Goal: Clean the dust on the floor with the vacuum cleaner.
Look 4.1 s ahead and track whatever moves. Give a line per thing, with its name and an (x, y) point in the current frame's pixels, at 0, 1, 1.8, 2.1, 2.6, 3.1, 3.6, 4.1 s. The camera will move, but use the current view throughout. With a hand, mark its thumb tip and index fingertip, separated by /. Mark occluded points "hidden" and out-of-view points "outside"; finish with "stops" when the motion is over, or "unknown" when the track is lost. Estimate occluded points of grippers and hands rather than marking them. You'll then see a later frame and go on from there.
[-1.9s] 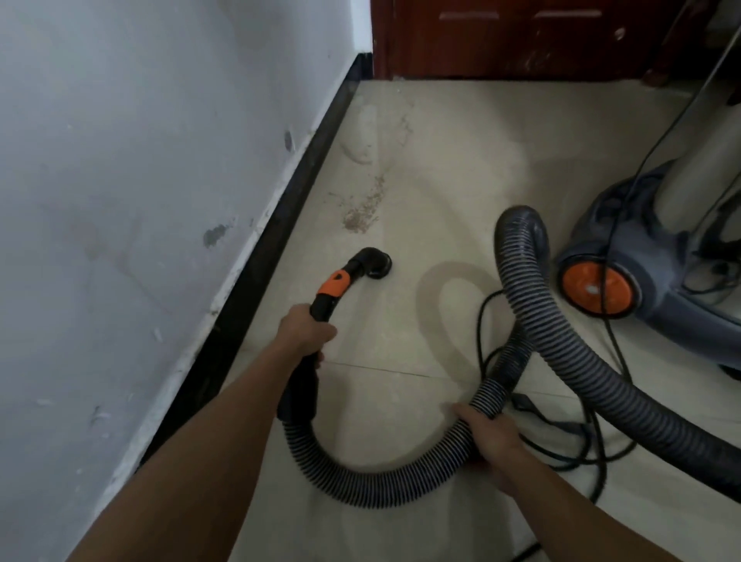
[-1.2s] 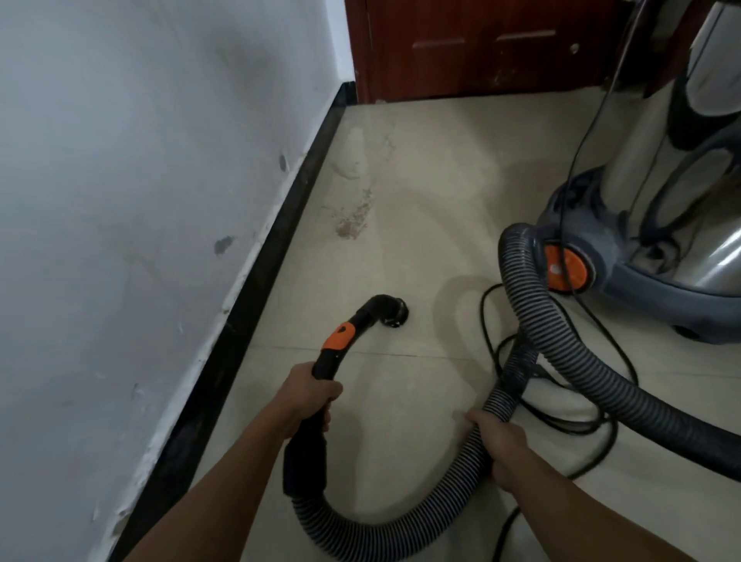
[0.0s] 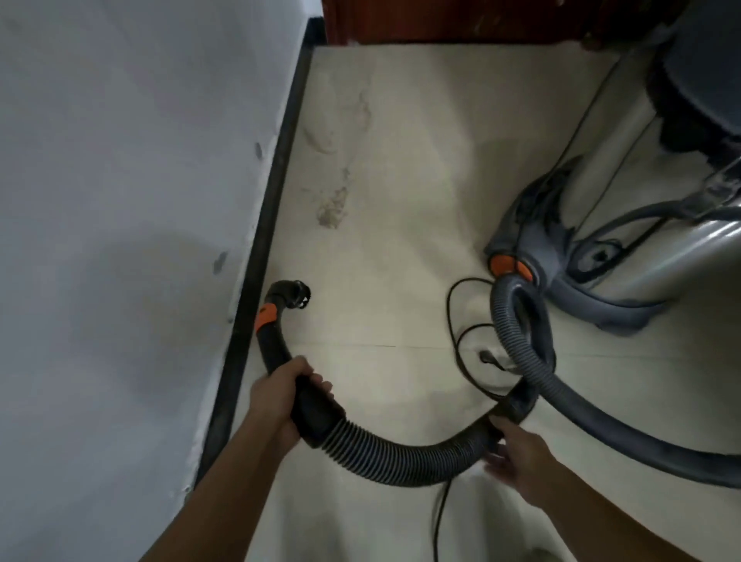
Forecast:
ribbed vacuum hose with black and orange nozzle: (411, 466) outside (651, 110) (654, 46) (589, 87) (395, 272) (375, 315) (360, 306)
gray and steel canister vacuum cleaner: (648, 191) (686, 201) (603, 116) (601, 94) (565, 135) stops
left hand: (318, 374)/(313, 375) (613, 106)/(602, 104) (529, 54)/(520, 61) (526, 4)/(518, 3) (454, 47)/(446, 53) (323, 213)/(320, 214) (305, 271)/(299, 271) (298, 259)/(290, 261)
right hand: (485, 423)/(485, 437) outside outside outside (572, 64)/(568, 83) (449, 266)/(477, 279) (419, 282)/(426, 283) (399, 272)/(403, 279)

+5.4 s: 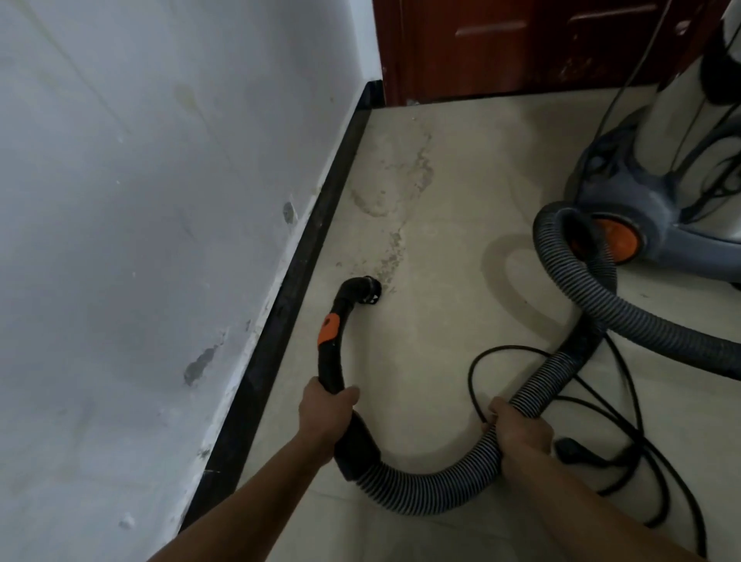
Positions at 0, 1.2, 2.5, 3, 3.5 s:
ribbed vacuum hose with black and orange nozzle: (428, 494) (409, 445) (440, 424) (440, 427) (420, 422)
left hand: (356, 393)/(341, 387) (328, 360)/(312, 358) (367, 318)/(350, 314) (377, 327)/(361, 319) (330, 342)/(313, 343)
right hand: (491, 406)/(493, 417) (467, 384)/(492, 398) (497, 384)/(517, 400) (498, 380)/(519, 396) (493, 370)/(502, 386)

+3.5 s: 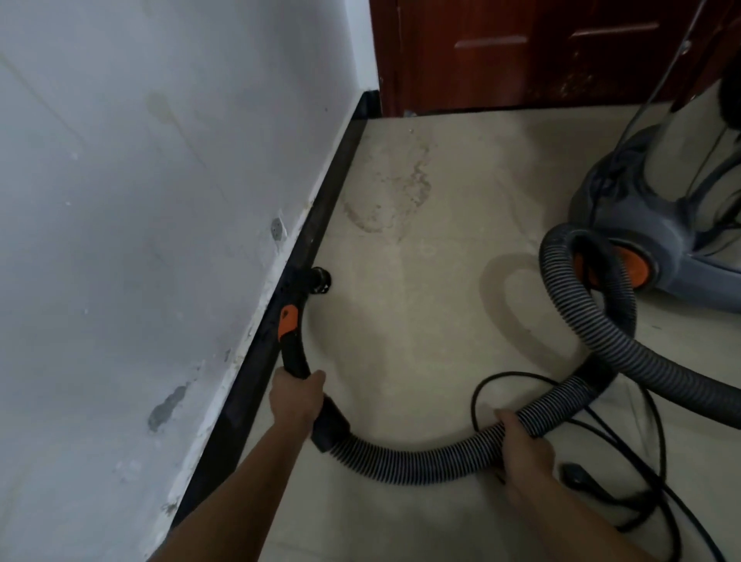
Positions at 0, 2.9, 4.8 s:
ribbed vacuum hose with black and orange nozzle: (417, 467) (412, 355) (413, 354)
left hand: (319, 374)/(300, 374) (346, 252)/(329, 243) (373, 252)/(361, 242)
right hand: (497, 409)/(506, 425) (474, 322)/(484, 360) (468, 328)/(475, 353)

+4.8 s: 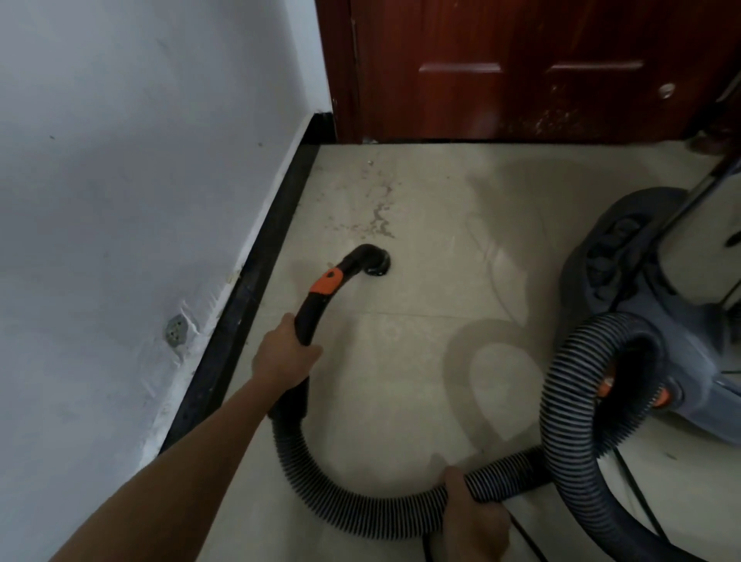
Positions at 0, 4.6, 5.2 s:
ribbed vacuum hose with black and orange nozzle: (370, 517) (392, 418) (421, 330)
left hand: (317, 350)/(302, 335) (318, 296)/(313, 296) (308, 239)/(292, 250)
right hand: (444, 468)/(453, 497) (492, 328)/(518, 331) (467, 262)/(492, 241)

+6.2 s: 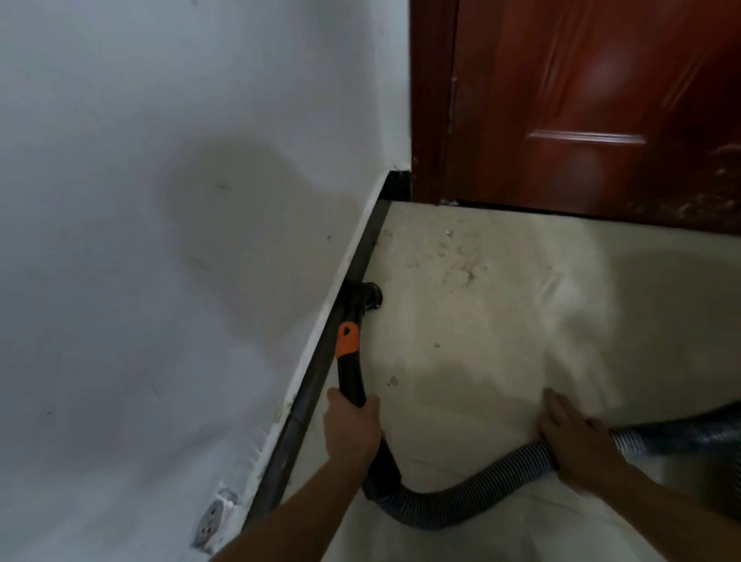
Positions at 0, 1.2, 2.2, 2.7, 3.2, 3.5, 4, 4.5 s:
ribbed vacuum hose with black and orange nozzle: (463, 501) (475, 428) (473, 481) (475, 483) (481, 448) (471, 463) (474, 460) (477, 433)
left hand: (371, 397)/(357, 399) (392, 294)/(373, 291) (401, 380)/(389, 373) (428, 369)/(415, 358) (450, 323)/(437, 313) (393, 355)/(381, 349) (427, 345)/(416, 336) (409, 312)/(399, 307)
right hand: (552, 448)/(534, 418) (547, 448)/(536, 411) (548, 428)/(542, 386) (560, 436)/(548, 400) (562, 444)/(551, 397) (560, 440)/(552, 397) (563, 435)/(549, 399) (566, 432)/(550, 394)

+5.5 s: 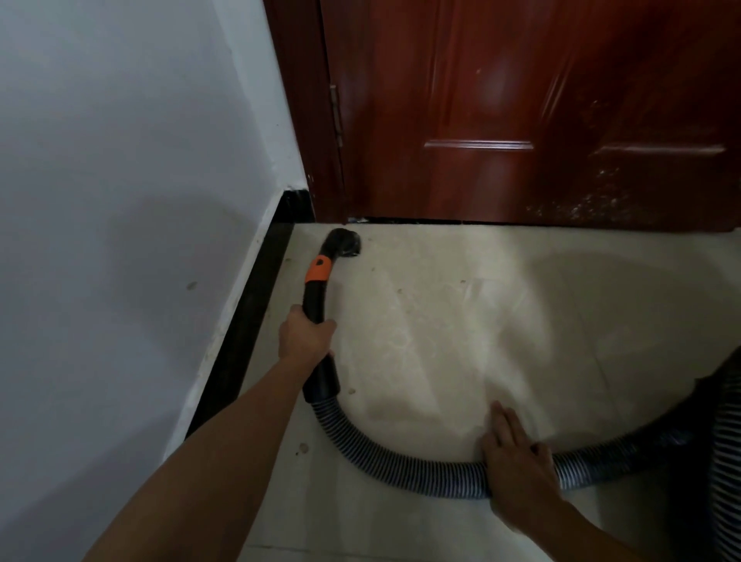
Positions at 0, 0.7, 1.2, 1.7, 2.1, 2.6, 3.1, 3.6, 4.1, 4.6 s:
ribbed vacuum hose with black and orange nozzle: (411, 474) (410, 438) (393, 416) (386, 475) (394, 464) (404, 437) (391, 485) (426, 528) outside outside
left hand: (331, 325)/(318, 320) (349, 298)/(333, 287) (306, 296)/(286, 292) (288, 382)/(267, 380) (287, 354)/(269, 352) (362, 304)/(348, 289) (279, 383)/(264, 380) (397, 374)/(383, 355) (277, 487)/(257, 476) (255, 557)/(236, 544)
right hand: (494, 470)/(479, 429) (490, 438)/(476, 396) (477, 423)/(473, 383) (484, 423)/(474, 384) (487, 436)/(473, 394) (483, 432)/(478, 389) (492, 461)/(480, 405) (514, 484)/(489, 444) (470, 516)/(460, 474) outside/(492, 520)

